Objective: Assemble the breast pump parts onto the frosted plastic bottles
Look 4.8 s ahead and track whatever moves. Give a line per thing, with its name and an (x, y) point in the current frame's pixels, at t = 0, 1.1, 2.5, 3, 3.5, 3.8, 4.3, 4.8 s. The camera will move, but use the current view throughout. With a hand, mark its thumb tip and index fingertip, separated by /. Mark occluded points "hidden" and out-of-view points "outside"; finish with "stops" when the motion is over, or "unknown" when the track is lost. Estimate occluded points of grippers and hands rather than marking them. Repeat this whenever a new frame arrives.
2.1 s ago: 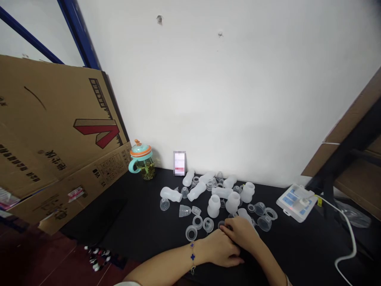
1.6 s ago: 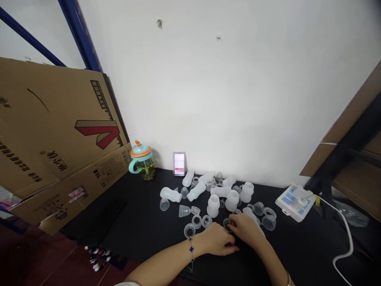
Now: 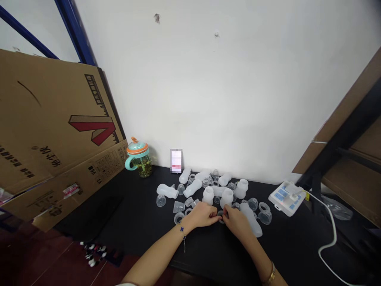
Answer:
translucent screw collar ring: (221, 216) (218, 217) (215, 204) (216, 208) (215, 207) (206, 194) (209, 200) (210, 199)
clear silicone nipple: hidden hidden (200, 220) (200, 220) (200, 220) (200, 220) (203, 221) (211, 215)
left hand: (220, 218)/(213, 218) (222, 216)/(218, 212) (197, 186)/(197, 186) (218, 222)/(217, 200) (216, 213)/(217, 202) (207, 198)/(205, 187) (211, 204)/(212, 191) (212, 204)/(213, 191)
right hand: (226, 214)/(225, 215) (223, 216)/(219, 214) (215, 211)/(216, 208) (221, 206)/(221, 213) (222, 203)/(217, 210) (206, 221)/(205, 215) (205, 225)/(202, 218) (210, 217)/(206, 210)

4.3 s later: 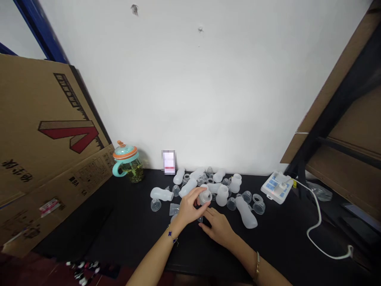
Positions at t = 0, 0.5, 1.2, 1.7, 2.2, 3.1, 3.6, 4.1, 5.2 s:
translucent screw collar ring: (205, 198) (205, 197) (207, 197) (207, 197) (205, 197) (211, 201) stops
clear silicone nipple: (201, 219) (207, 212) (219, 199) (218, 200) (218, 199) (212, 202) stops
left hand: (207, 202)/(207, 189) (207, 202)/(208, 188) (212, 204)/(208, 192) (208, 200)/(209, 193) (206, 200)/(206, 193) (213, 207)/(211, 195) stops
right hand: (202, 224)/(199, 216) (207, 215)/(203, 209) (217, 202)/(216, 196) (219, 198)/(215, 197) (220, 197)/(216, 194) (211, 208)/(210, 197) (213, 207)/(210, 196) (215, 206)/(210, 198) (219, 200)/(212, 198)

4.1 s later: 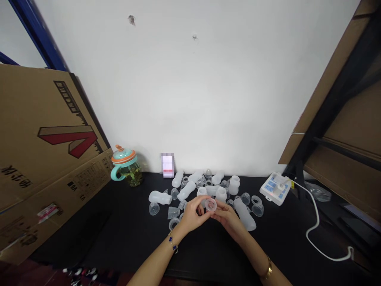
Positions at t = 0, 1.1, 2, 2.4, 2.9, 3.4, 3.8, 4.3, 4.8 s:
left hand: (212, 211)/(211, 199) (210, 212)/(211, 199) (210, 213)/(212, 200) (212, 212)/(213, 200) (212, 212)/(213, 200) (212, 212)/(213, 200) (212, 214)/(211, 201) (213, 216)/(212, 207) (204, 204)/(204, 201)
right hand: (212, 208)/(208, 201) (217, 202)/(210, 200) (217, 204)/(212, 201) (217, 204)/(213, 201) (217, 204)/(213, 201) (217, 204)/(214, 201) (218, 204)/(216, 199) (218, 204)/(215, 202) (210, 211)/(209, 204)

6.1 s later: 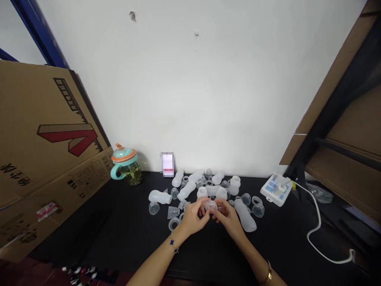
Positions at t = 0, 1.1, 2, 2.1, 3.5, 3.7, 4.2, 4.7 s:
left hand: (209, 210)/(210, 201) (211, 210)/(208, 216) (210, 211)/(206, 216) stops
right hand: (212, 209)/(212, 205) (212, 209)/(211, 213) (211, 209)/(211, 214) (211, 209)/(211, 214) (211, 209)/(212, 216) (211, 209)/(212, 217) (212, 210)/(215, 218) (212, 210)/(217, 218)

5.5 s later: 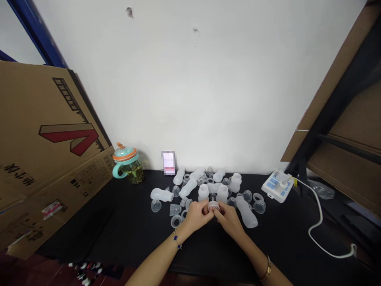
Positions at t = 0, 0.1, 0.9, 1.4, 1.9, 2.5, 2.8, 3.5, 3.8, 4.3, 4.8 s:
right hand: (213, 207)/(220, 215) (213, 207)/(219, 216) (213, 207)/(219, 216) (212, 207)/(217, 216) (213, 204)/(214, 213) (213, 204)/(211, 208) (212, 206)/(211, 210) (213, 206)/(215, 213) (213, 206)/(216, 214) (213, 206)/(216, 214) (213, 206)/(212, 206)

